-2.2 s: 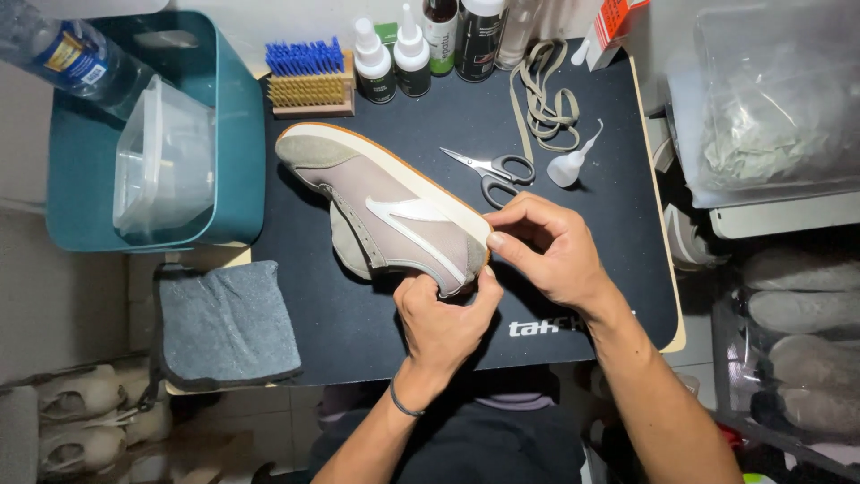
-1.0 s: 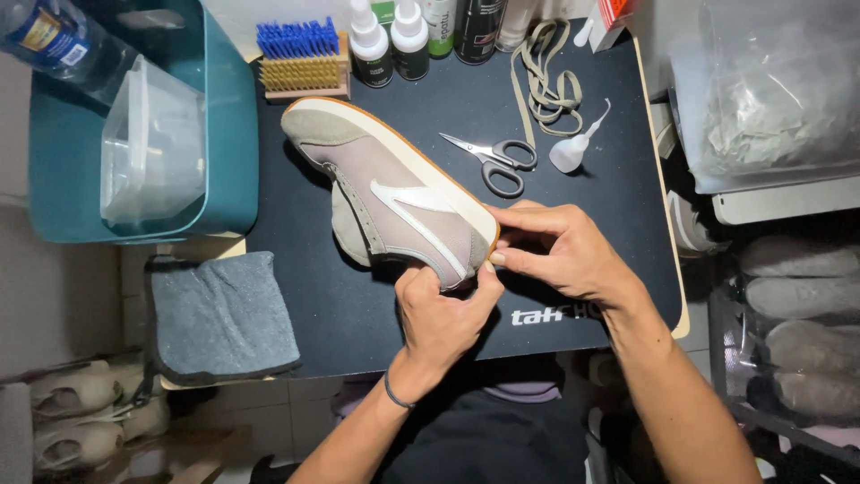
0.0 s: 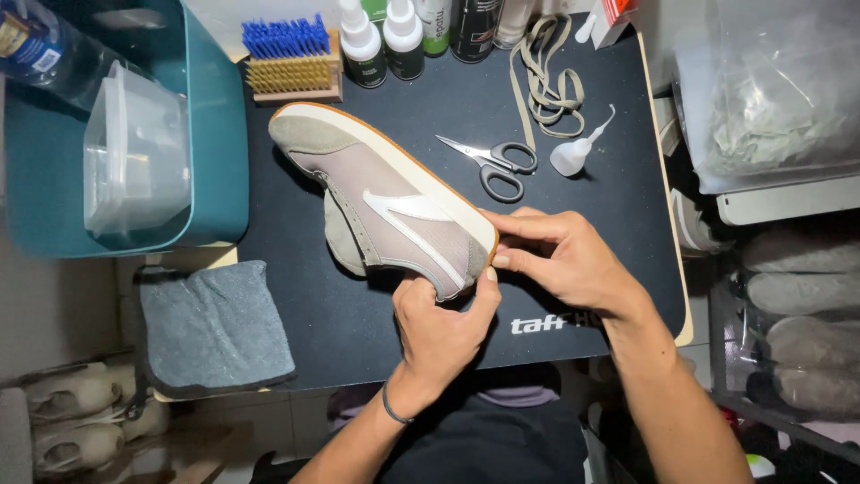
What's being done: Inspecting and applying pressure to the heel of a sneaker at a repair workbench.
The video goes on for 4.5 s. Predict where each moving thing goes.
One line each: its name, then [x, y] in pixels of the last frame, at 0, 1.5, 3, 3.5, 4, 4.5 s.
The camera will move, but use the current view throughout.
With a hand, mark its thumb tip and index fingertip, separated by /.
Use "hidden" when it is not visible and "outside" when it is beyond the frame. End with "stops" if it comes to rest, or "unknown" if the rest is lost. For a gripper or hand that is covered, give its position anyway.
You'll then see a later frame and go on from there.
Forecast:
left hand: [476, 285]/[453, 306] [476, 283]/[462, 289] [475, 301]/[479, 293] [481, 280]/[481, 282] [480, 285]/[471, 302] [484, 289]/[480, 276]

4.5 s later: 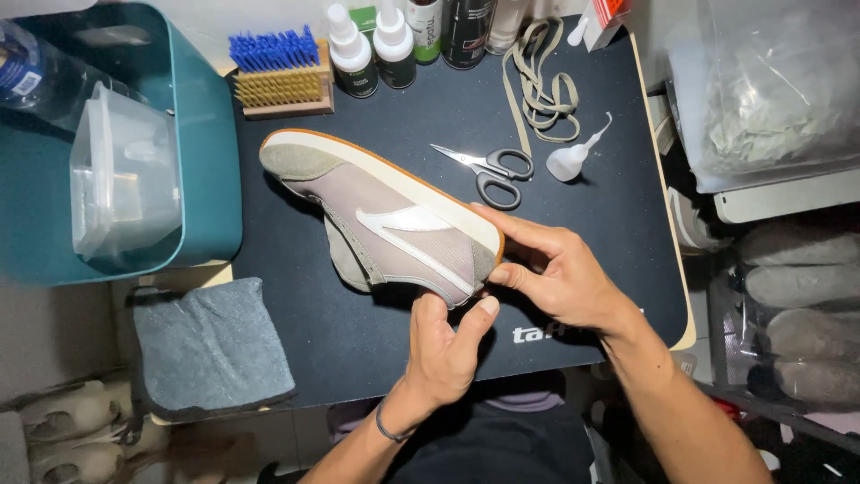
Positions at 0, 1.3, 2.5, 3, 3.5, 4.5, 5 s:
gray sneaker with orange sole: [383, 214] [381, 216] [379, 219] [378, 222] [377, 230] [376, 231] [373, 237]
left hand: [485, 303]/[481, 288] [476, 311]/[459, 318] [474, 296]/[438, 329] [471, 299]/[464, 318] [480, 303]/[472, 313] stops

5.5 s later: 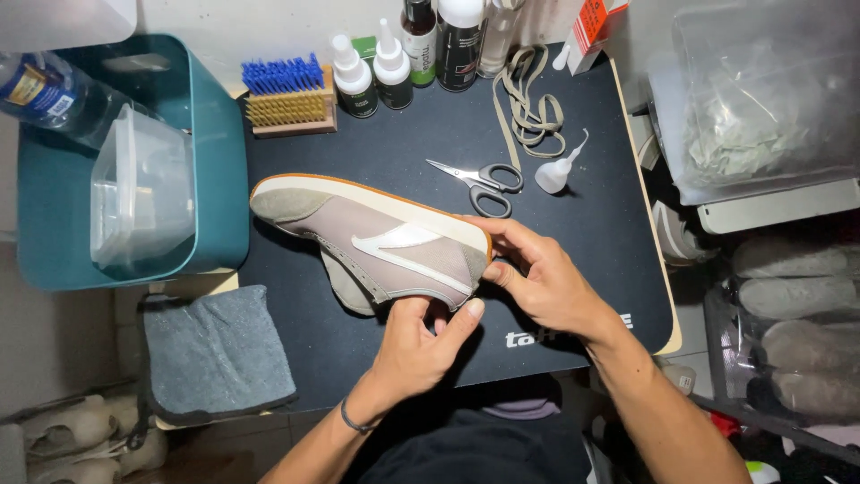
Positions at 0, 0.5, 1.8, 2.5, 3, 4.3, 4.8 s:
gray sneaker with orange sole: [372, 239] [371, 240] [386, 184] [383, 35] hidden [305, 27] [301, 1]
left hand: [473, 308]/[461, 314] [471, 283]/[466, 279] [395, 138]/[403, 213] [328, 5]/outside unknown
right hand: [477, 266]/[462, 215] [485, 253]/[465, 219] [493, 175]/[470, 103] outside unknown

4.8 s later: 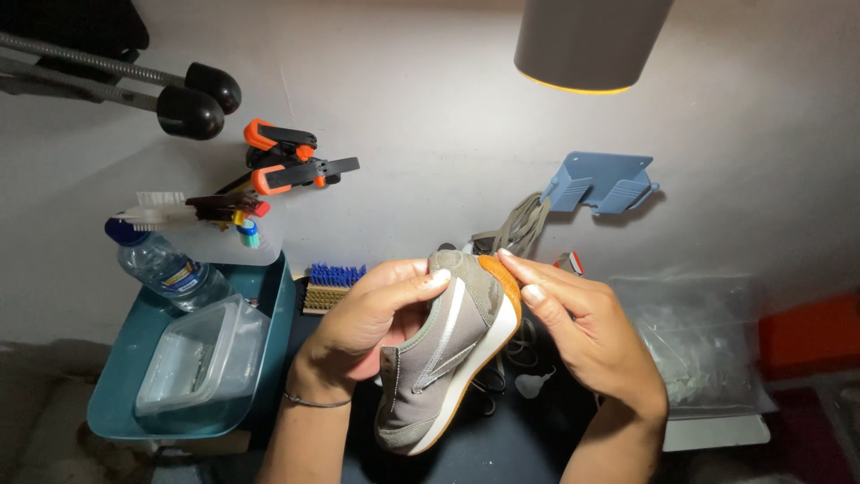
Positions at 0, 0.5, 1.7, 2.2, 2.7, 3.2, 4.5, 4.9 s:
gray sneaker with orange sole: [450, 343] [451, 340] [453, 328] [454, 313] [451, 314] [454, 313] [446, 333] [446, 331]
left hand: [452, 274]/[477, 289] [450, 273]/[478, 283] [451, 285]/[480, 278] [473, 331]/[471, 300] [472, 310]/[466, 298] [463, 342]/[464, 301] [445, 272]/[476, 289] [439, 261]/[471, 278]
right hand: [528, 291]/[502, 258] [588, 255]/[535, 254] [486, 340]/[492, 247] [477, 360]/[488, 247] [474, 355]/[486, 245] [475, 360]/[488, 243] [485, 326]/[480, 260] [484, 310]/[480, 252]

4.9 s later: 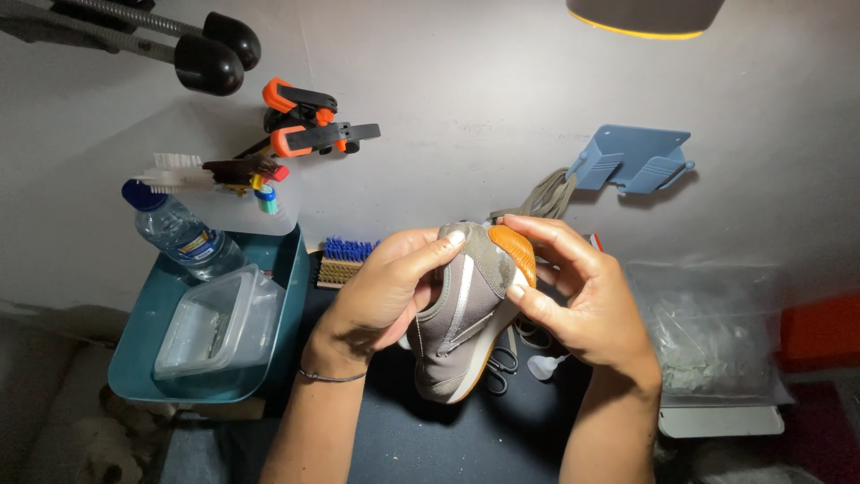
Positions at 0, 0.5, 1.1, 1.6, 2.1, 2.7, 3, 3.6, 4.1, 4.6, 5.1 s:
gray sneaker with orange sole: [468, 307] [470, 305] [466, 297] [462, 324] [451, 330] [449, 341] [455, 335] [477, 307] [479, 313] [482, 314] [492, 323]
left hand: [464, 234]/[495, 253] [468, 236]/[496, 255] [471, 239]/[499, 251] [477, 262]/[442, 303] [471, 261]/[436, 312] [479, 282]/[430, 322] [472, 265]/[451, 316] [477, 273]/[504, 258] [500, 283]/[505, 279] [499, 291]/[510, 291] [467, 245]/[496, 244]
right hand: [509, 287]/[506, 227] [508, 286]/[507, 227] [508, 292]/[503, 230] [511, 327]/[508, 316] [518, 297]/[503, 288] [482, 350]/[471, 281] [503, 317]/[483, 277] [516, 321]/[524, 232] [517, 314]/[520, 231] [518, 318]/[522, 235] [533, 313]/[525, 230]

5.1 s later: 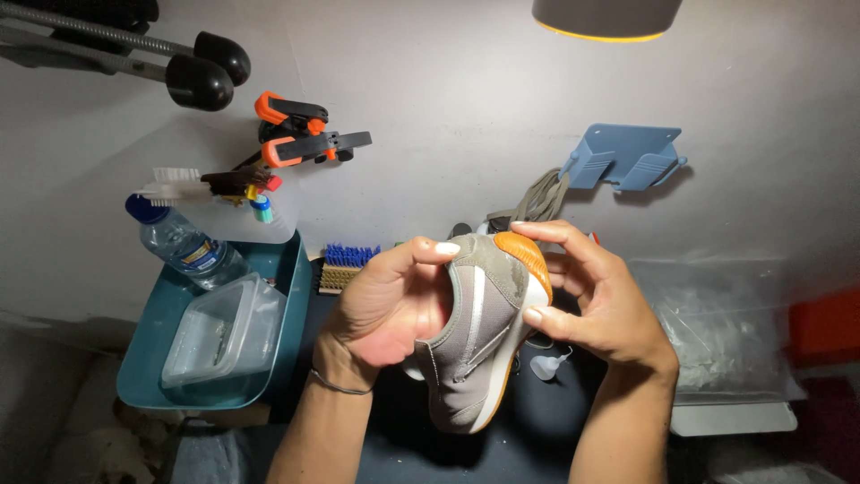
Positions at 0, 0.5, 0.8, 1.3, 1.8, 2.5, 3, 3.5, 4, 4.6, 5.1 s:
gray sneaker with orange sole: [481, 323] [479, 322] [478, 309] [472, 313] [468, 328] [470, 341] [463, 299] [446, 317] [454, 326] [466, 305] [467, 304]
left hand: [454, 247]/[483, 245] [490, 269]/[503, 286] [493, 277]/[490, 289] [491, 293]/[491, 298] [474, 348]/[465, 332] [453, 345]/[453, 327] [459, 354]/[472, 235] [406, 343]/[458, 217] [405, 307]/[458, 199] [450, 275]/[464, 232] [444, 269]/[460, 231]
right hand: [521, 312]/[513, 230] [514, 330]/[511, 246] [506, 337]/[510, 250] [514, 360]/[511, 269] [554, 382]/[510, 274] [486, 412]/[467, 303] [451, 361]/[492, 298] [464, 349]/[497, 320] [477, 297]/[461, 281] [490, 272]/[464, 249] [492, 274]/[470, 264]

